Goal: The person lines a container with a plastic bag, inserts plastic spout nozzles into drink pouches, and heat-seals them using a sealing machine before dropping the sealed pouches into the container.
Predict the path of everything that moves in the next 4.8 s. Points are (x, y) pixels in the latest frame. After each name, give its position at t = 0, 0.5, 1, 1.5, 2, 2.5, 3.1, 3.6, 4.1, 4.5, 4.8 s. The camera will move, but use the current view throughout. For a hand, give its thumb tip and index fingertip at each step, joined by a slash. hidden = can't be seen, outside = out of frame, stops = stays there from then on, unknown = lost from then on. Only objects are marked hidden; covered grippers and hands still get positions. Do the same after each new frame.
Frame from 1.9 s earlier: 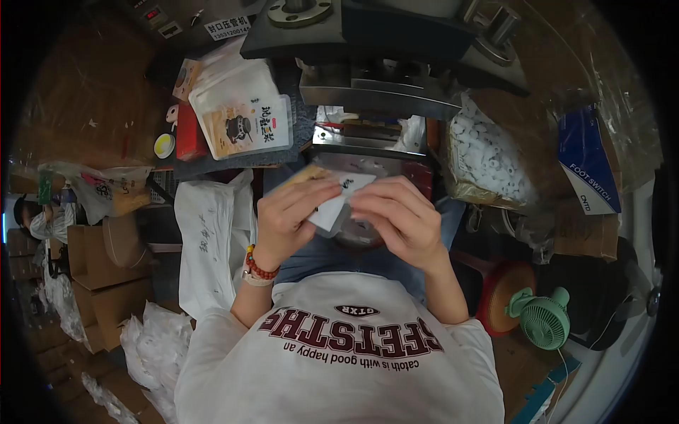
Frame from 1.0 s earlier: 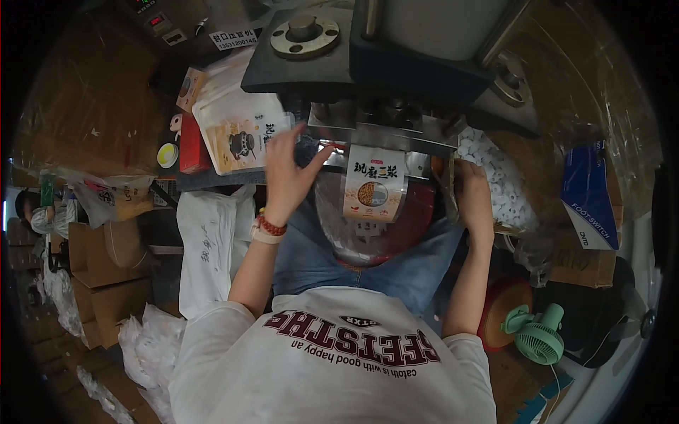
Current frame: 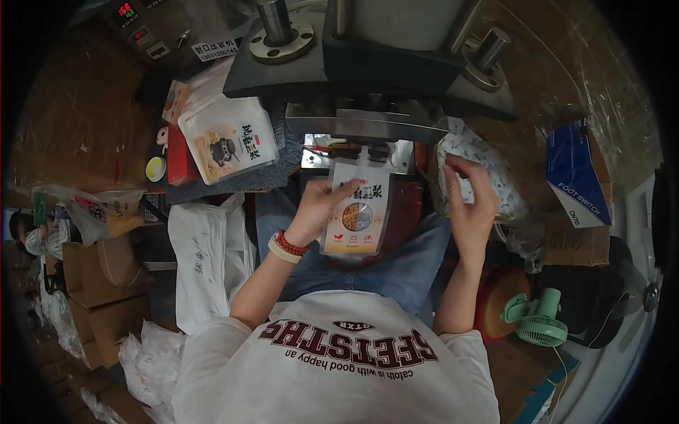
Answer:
printed drink pouch: (356, 208) (359, 185) (359, 185) hidden hidden hidden hidden hidden hidden hidden hidden
printed drink pouch: (232, 146) (232, 146) (285, 197) (314, 218) (361, 229) (358, 191) (357, 179) hidden hidden hidden hidden
printed drink pouch: hidden hidden (232, 146) (232, 146) (232, 146) (232, 146) (295, 207) (349, 210) (358, 205) (357, 188) (357, 188)
printed drink pouch: hidden hidden hidden hidden hidden hidden (233, 145) (233, 145) (233, 145) (233, 145) (252, 181)
white plastic spout: hidden hidden (368, 233) (397, 240) (368, 180) hidden hidden hidden hidden hidden hidden
white plastic spout: hidden hidden hidden hidden hidden hidden (349, 219) (381, 216) (361, 151) hidden hidden
white plastic spout: hidden hidden hidden hidden hidden hidden hidden hidden hidden (447, 153) (428, 184)
left hand: (355, 184)/(359, 189) (302, 161)/(281, 135) (282, 216)/(291, 196) (313, 237)/(330, 217) (356, 214)/(358, 217) (350, 166)/(352, 168) (286, 227)/(304, 206) (333, 223)/(349, 203) (359, 184)/(362, 188) (323, 158)/(311, 145) (264, 202)/(265, 176)
right hand: (445, 176)/(449, 159) (453, 180)/(453, 163) (372, 230)/(371, 213) (386, 253)/(392, 235) (404, 204)/(417, 175) (452, 164)/(458, 151) (353, 237)/(360, 226) (381, 228)/(390, 217) (439, 182)/(451, 164) (452, 172)/(452, 164) (430, 188)/(436, 169)

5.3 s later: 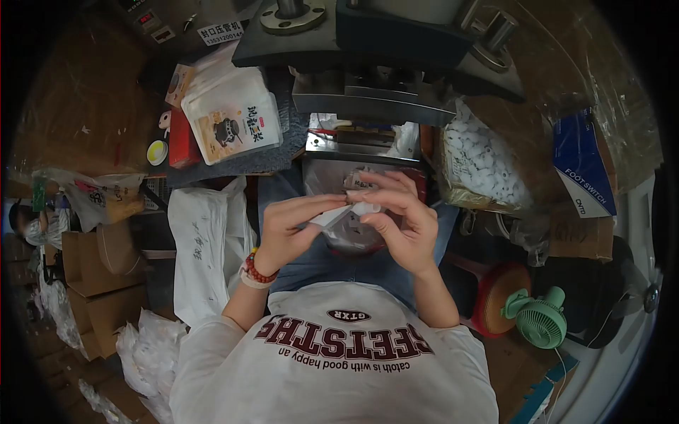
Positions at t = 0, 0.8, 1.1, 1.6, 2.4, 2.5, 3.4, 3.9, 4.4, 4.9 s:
printed drink pouch: (334, 214) (366, 167) (365, 156) (365, 156) hidden hidden hidden hidden hidden hidden
printed drink pouch: (236, 127) (236, 127) (236, 127) (294, 180) (367, 176) (365, 176) hidden hidden hidden hidden
printed drink pouch: hidden hidden hidden (235, 126) (235, 126) (235, 126) (337, 201) (365, 176) (361, 171) hidden
printed drink pouch: hidden hidden hidden hidden hidden hidden (237, 129) (237, 129) (257, 171) (345, 200)
white plastic spout: hidden hidden (466, 145) (339, 192) hidden hidden hidden hidden hidden hidden
white plastic spout: hidden hidden hidden hidden hidden hidden hidden hidden (434, 170) (369, 188)
left hand: (317, 220)/(338, 201) (360, 145)/(365, 149) (311, 144)/(294, 122) (289, 198)/(301, 179) (357, 144)/(364, 149) (358, 147)/(360, 154) (333, 215)/(343, 200) (361, 147)/(367, 155) (266, 188)/(272, 169) (339, 209)/(345, 196)
right hand: (364, 219)/(369, 200) (454, 151)/(458, 142) (462, 152)/(464, 142) (352, 198)/(357, 183) (447, 146)/(449, 137) (449, 146)/(450, 138) (360, 206)/(367, 178) (448, 148)/(449, 140) (426, 177)/(437, 157) (364, 202)/(370, 181)

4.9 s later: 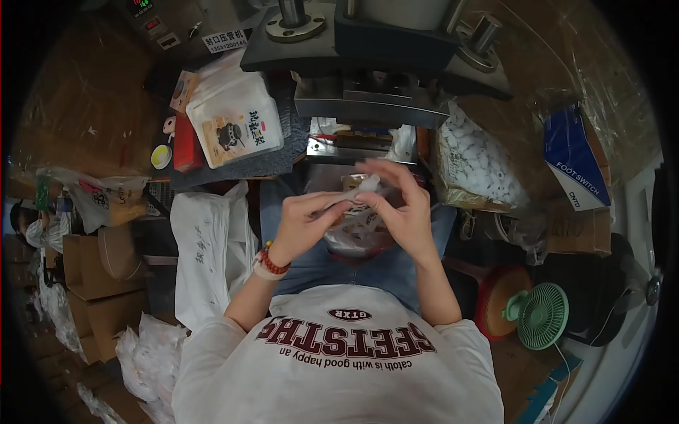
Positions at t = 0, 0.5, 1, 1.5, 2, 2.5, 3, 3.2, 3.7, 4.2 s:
printed drink pouch: (345, 199) (363, 180) (362, 174) hidden hidden hidden hidden hidden hidden hidden
printed drink pouch: (239, 132) (239, 132) (261, 173) (313, 187) (350, 188) (364, 179) (361, 174) (361, 174) hidden hidden
printed drink pouch: hidden hidden (239, 131) (239, 131) (239, 131) (239, 131) (252, 166) (272, 171) (318, 195) (363, 175)
white plastic spout: hidden hidden hidden (392, 201) (372, 181) hidden hidden hidden hidden hidden
white plastic spout: hidden hidden hidden hidden hidden hidden hidden (465, 148) (354, 192) hidden
left hand: (339, 210)/(344, 197) (358, 146)/(362, 156) (267, 191)/(275, 165) (300, 207)/(316, 183) (348, 203)/(355, 197) (361, 148)/(367, 155) (264, 187)/(268, 165) (272, 190)/(278, 171) (315, 206)/(328, 191) (359, 150)/(365, 155)
right hand: (363, 200)/(368, 180) (443, 149)/(446, 135) (453, 153)/(455, 141) (395, 214)/(393, 181) (372, 202)/(372, 175) (446, 146)/(450, 133) (450, 154)/(455, 145) (452, 145)/(455, 138) (366, 208)/(356, 183) (455, 152)/(459, 140)

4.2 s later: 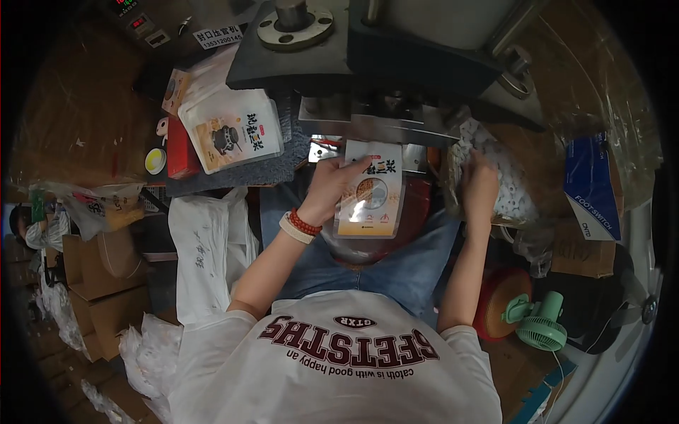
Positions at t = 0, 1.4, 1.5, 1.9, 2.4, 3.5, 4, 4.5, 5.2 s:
printed drink pouch: (236, 136) (369, 194) (370, 191) (371, 179) hidden hidden hidden hidden hidden
printed drink pouch: hidden (236, 138) (236, 138) (242, 145) (292, 215) (369, 212) (367, 193) (367, 193) hidden
printed drink pouch: hidden hidden hidden hidden (234, 135) (234, 135) (234, 135) (283, 196) (368, 193)
white plastic spout: hidden hidden hidden (464, 174) hidden (373, 151) hidden hidden hidden
white plastic spout: hidden hidden hidden hidden hidden hidden hidden (370, 206) (373, 141)
left hand: (366, 161)/(372, 164) (368, 164)/(374, 166) (368, 162)/(373, 163) (285, 179)/(270, 141) (298, 222)/(317, 202) (364, 179)/(370, 182) (337, 152)/(332, 146) (277, 211)/(288, 187) (366, 163)/(373, 168)
right hand: (467, 162)/(472, 149) (469, 170)/(475, 162) (461, 173)/(468, 162) (458, 185)/(469, 158) (364, 225)/(339, 210) (468, 174)/(473, 158) (463, 165)/(463, 154) (377, 221)/(374, 196) (471, 164)/(473, 151)

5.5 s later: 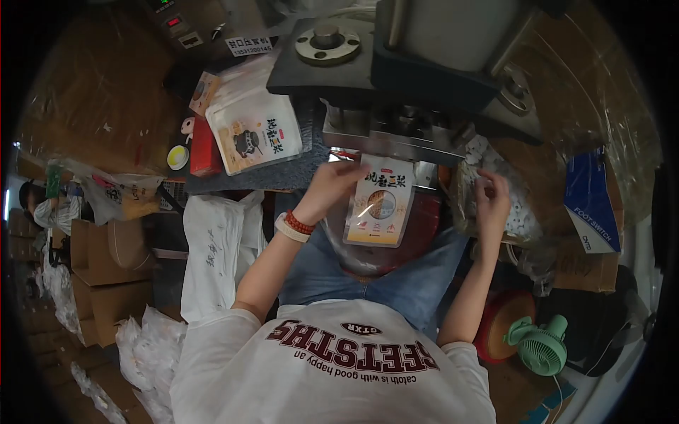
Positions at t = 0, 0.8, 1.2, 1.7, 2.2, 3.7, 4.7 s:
printed drink pouch: (257, 139) (338, 236) (382, 206) (385, 189) (385, 189) hidden hidden
printed drink pouch: hidden (257, 139) (257, 139) (260, 143) (320, 214) (387, 186) hidden
printed drink pouch: hidden hidden hidden hidden (259, 146) (310, 208) (386, 194)
printed drink pouch: hidden hidden hidden hidden hidden (258, 141) (245, 134)
white plastic spout: hidden (371, 249) (391, 159) (390, 168) (389, 177) hidden hidden
white plastic spout: hidden hidden hidden (477, 185) (362, 215) hidden hidden
left hand: (358, 165)/(352, 158) (332, 236)/(351, 223) (377, 177)/(382, 184) (304, 177)/(291, 144) (316, 222)/(335, 204) (303, 223)/(322, 206) (316, 167)/(296, 138)
right hand: (476, 183)/(478, 172) (377, 244)/(379, 227) (477, 172)/(481, 160) (472, 190)/(475, 177) (374, 232)/(370, 214) (367, 227)/(362, 212) (473, 187)/(475, 177)

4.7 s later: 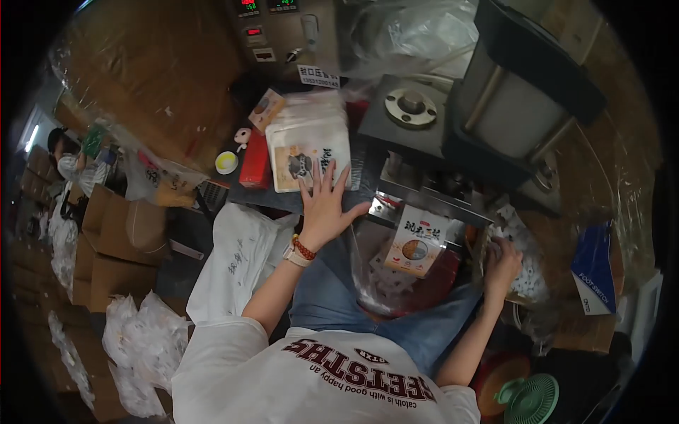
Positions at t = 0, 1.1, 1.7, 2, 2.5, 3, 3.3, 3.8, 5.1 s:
printed drink pouch: (310, 162) (362, 254) (408, 271) (416, 251) (417, 245) hidden hidden hidden hidden
printed drink pouch: hidden (312, 164) (312, 164) (312, 164) (324, 213) (390, 269) (412, 255) (414, 244) hidden
printed drink pouch: hidden hidden hidden hidden (318, 167) (318, 167) (318, 167) (317, 170) (414, 246)
white plastic spout: hidden (421, 281) (423, 227) hidden hidden hidden hidden hidden hidden
white plastic spout: hidden hidden hidden hidden (497, 246) (418, 269) (426, 211) hidden hidden
left hand: (361, 206)/(348, 176) (353, 259)/(368, 250) (409, 245)/(410, 251) (415, 219)/(418, 223) (325, 236)/(340, 215) (390, 278)/(399, 269) (417, 233)/(419, 235) (348, 211)/(338, 177) (393, 208)/(386, 197)
right hand: (494, 248)/(497, 239) (411, 284)/(426, 275) (485, 255)/(495, 244) (492, 244)/(497, 233) (491, 252)/(501, 242) (416, 280)/(427, 258) (497, 249)/(507, 239) (496, 260)/(503, 250) (491, 237)/(495, 220)

